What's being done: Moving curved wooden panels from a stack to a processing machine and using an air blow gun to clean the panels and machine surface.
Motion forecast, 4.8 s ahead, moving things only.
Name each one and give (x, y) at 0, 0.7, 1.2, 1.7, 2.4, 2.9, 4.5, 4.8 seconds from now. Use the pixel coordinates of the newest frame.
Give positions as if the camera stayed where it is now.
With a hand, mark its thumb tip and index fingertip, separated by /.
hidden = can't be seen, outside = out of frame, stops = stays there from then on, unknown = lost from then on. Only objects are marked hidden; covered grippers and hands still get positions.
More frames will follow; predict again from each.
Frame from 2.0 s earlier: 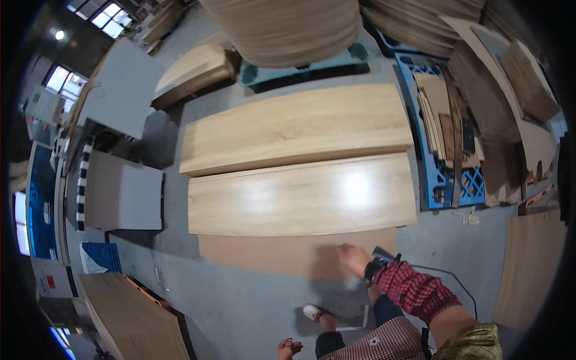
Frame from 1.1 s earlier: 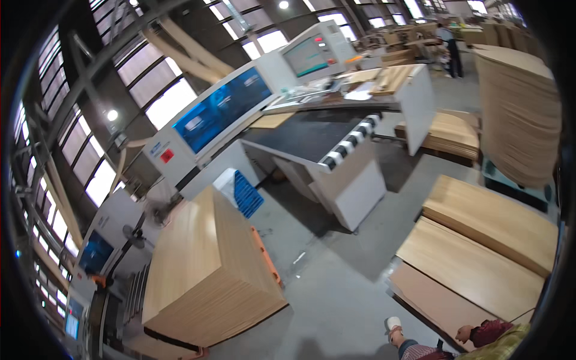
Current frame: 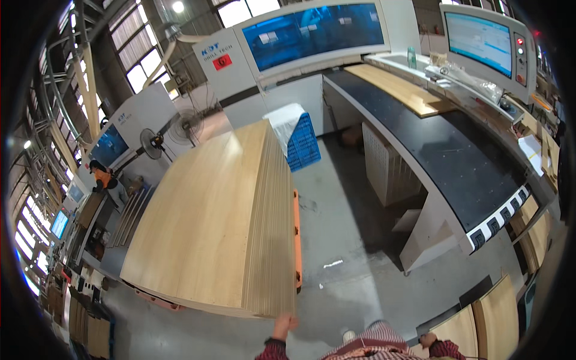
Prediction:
long light wooden panel: (396, 87) (396, 87) (396, 87) (396, 87) (394, 94) (374, 103) (351, 107) (349, 104)
left hand: (289, 318)/(290, 321) (245, 236)/(247, 237) (290, 195)/(292, 197) (313, 136)/(314, 140) (339, 108)/(341, 111) (343, 105)/(347, 110) (326, 107)/(329, 109) (335, 97)/(341, 103)
right hand: (415, 340)/(418, 338) (380, 236)/(380, 239) (335, 175)/(335, 177) (356, 91)/(357, 89) (391, 106)/(394, 102) (362, 115)/(369, 112) (378, 107)/(382, 116) (358, 89)/(360, 96)

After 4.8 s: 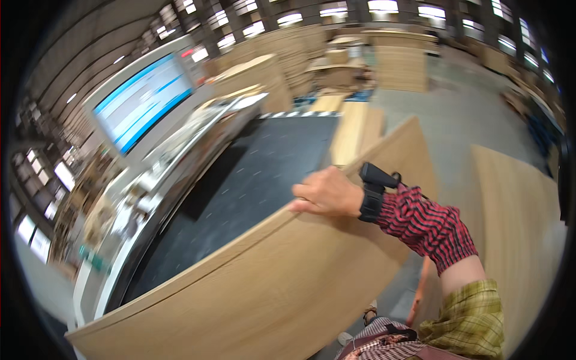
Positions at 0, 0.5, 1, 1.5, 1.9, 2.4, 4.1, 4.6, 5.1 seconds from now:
long light wooden panel: (292, 279) (437, 192) (495, 201) (508, 238) (510, 229) (510, 229) hidden hidden hidden
long light wooden panel: (372, 129) (372, 129) (372, 129) (372, 129) (372, 129) (372, 129) (372, 129) (372, 129) (337, 134)
left hand: outside (307, 302)/(279, 287) (414, 194)/(418, 194) (467, 201)/(469, 207) (485, 208)/(482, 214) (420, 205)/(421, 211) (351, 153)/(353, 155) (359, 158)/(363, 160) (359, 163)/(363, 165)
right hand: (290, 211)/(310, 197) (478, 122)/(485, 128) (541, 191)/(542, 205) (537, 283)/(531, 295) unknown

